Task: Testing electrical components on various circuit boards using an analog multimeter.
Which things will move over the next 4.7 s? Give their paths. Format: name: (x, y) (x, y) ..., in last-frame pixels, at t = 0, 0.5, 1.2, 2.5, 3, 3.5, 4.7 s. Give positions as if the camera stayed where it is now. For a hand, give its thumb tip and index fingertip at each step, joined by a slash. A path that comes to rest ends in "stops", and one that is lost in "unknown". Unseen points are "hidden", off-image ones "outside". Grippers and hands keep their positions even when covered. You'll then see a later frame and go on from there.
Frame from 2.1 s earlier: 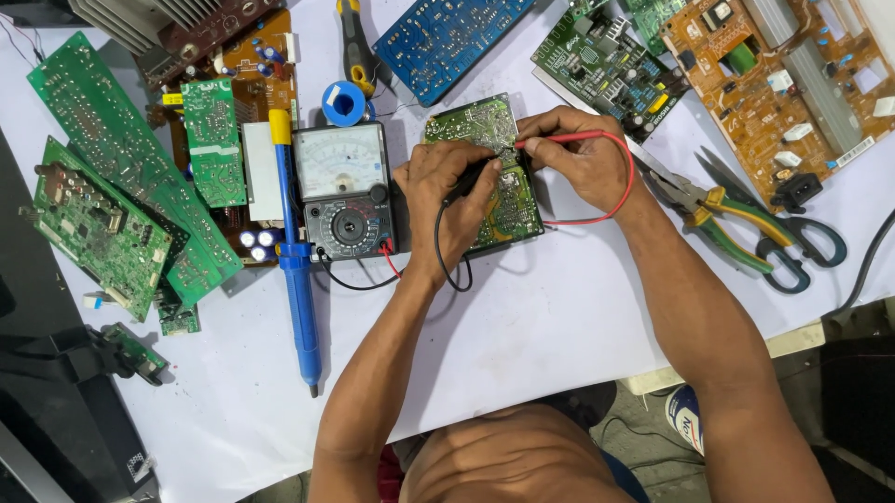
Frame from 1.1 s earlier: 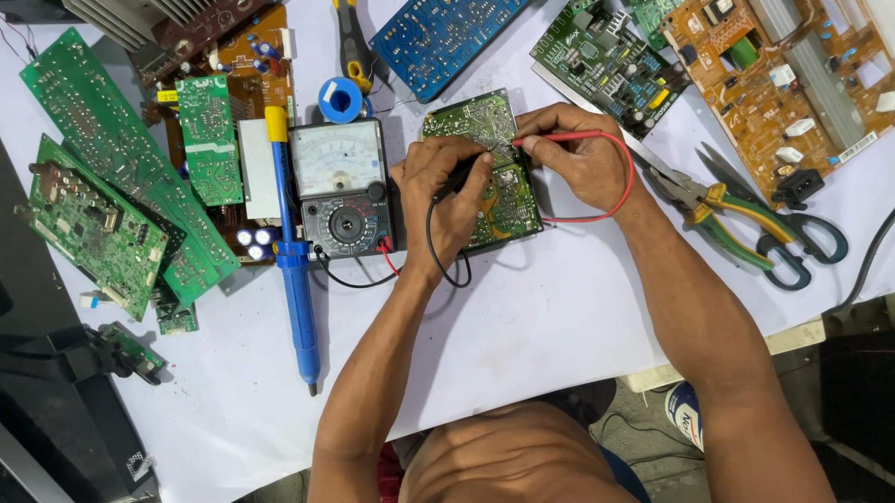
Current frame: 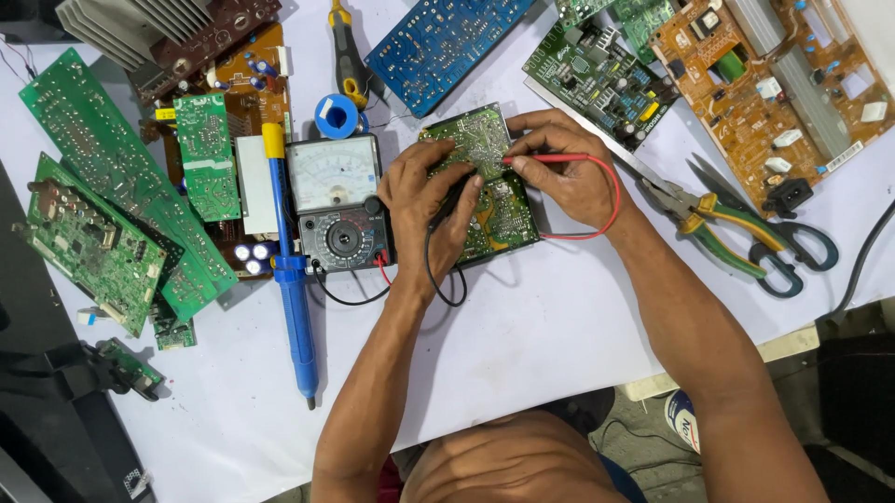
red multimeter probe: (536, 159) (536, 158) (528, 150) (524, 132) (517, 133) (516, 135) (514, 140)
black multimeter probe: (449, 203) (430, 202) (430, 195) (440, 192) (436, 187) (433, 190) (428, 190)
left hand: (481, 175)/(475, 169) (468, 171)/(466, 164) (468, 166)/(466, 160) (476, 161)/(473, 149) (472, 158)/(470, 149) (467, 159)/(467, 151) (460, 158)/(462, 148)
right hand: (514, 163)/(510, 153) (511, 164)/(512, 151) (506, 154)/(503, 142) (505, 135)/(500, 122) (497, 134)/(490, 117) (498, 138)/(493, 122) (497, 144)/(490, 129)

